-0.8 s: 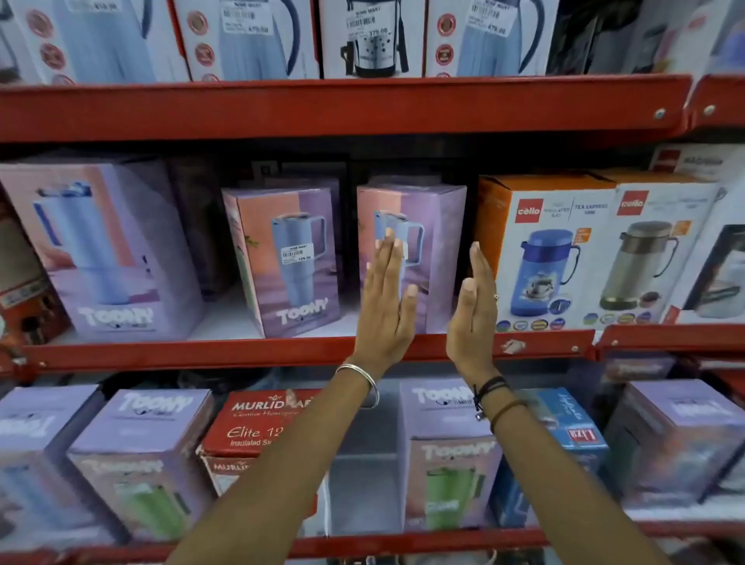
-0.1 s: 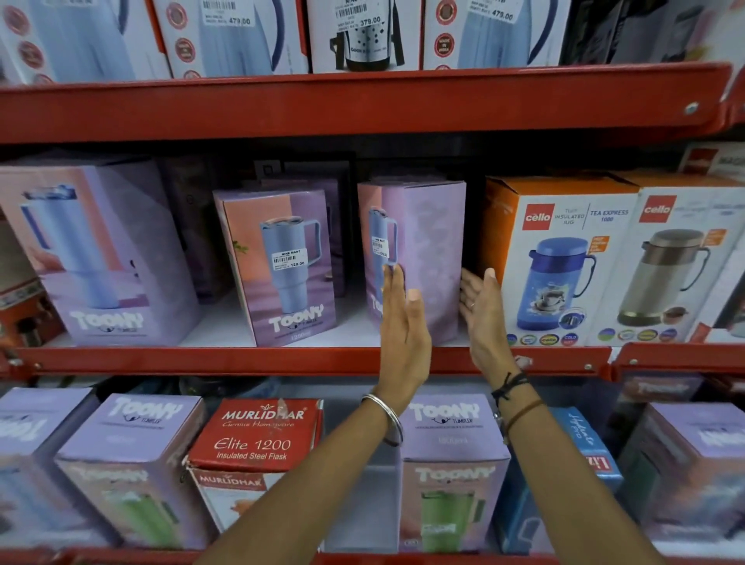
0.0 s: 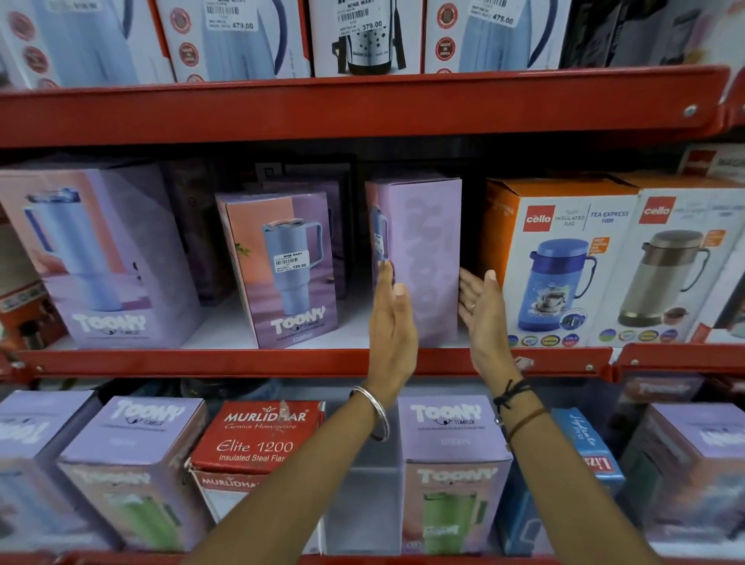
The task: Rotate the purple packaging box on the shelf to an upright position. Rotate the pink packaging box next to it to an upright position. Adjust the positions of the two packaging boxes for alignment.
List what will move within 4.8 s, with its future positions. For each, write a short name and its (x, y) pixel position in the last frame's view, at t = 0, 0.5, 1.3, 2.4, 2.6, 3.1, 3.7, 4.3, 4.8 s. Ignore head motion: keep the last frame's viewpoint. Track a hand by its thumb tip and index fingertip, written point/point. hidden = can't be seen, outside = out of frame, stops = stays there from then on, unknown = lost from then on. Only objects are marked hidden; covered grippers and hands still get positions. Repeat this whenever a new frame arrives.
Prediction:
left hand: (402, 285)/(390, 259) (366, 280)/(374, 263) (382, 281)/(371, 260) (207, 274)/(210, 244) (185, 261)/(205, 248) (177, 247)/(238, 247) (179, 259)/(223, 247) (183, 243)/(239, 240) (191, 260)/(240, 258)
right hand: (488, 274)/(456, 268) (476, 296)/(443, 285) (493, 255)/(458, 255) (332, 292)/(329, 266) (281, 296)/(298, 270) (284, 281)/(290, 257) (307, 283)/(318, 263) (281, 285)/(304, 262) (341, 273)/(334, 259)

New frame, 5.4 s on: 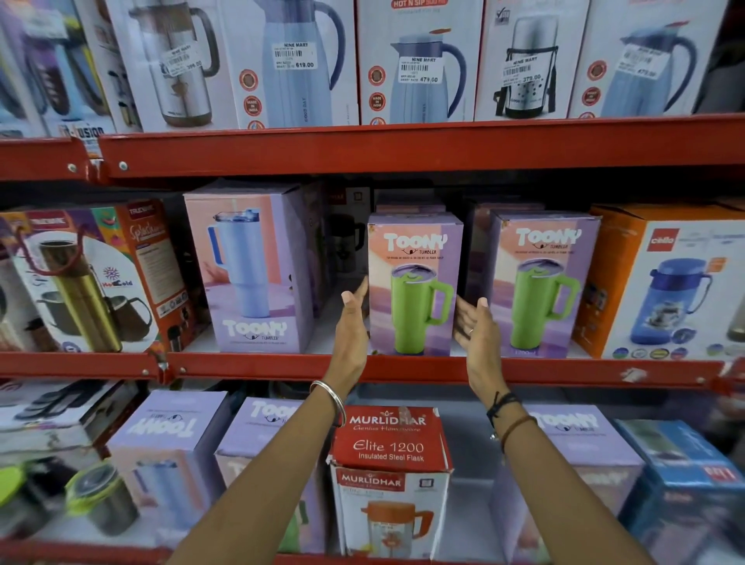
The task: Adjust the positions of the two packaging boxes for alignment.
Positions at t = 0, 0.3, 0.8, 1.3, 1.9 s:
left hand: (350, 287)/(372, 272) (352, 294)/(370, 276) (483, 327)/(476, 292) (495, 290)/(489, 283) (519, 298)/(500, 287)
right hand: (480, 303)/(456, 299) (480, 307)/(457, 302) (582, 315)/(564, 294) (611, 299)/(576, 291) (631, 313)/(590, 307)

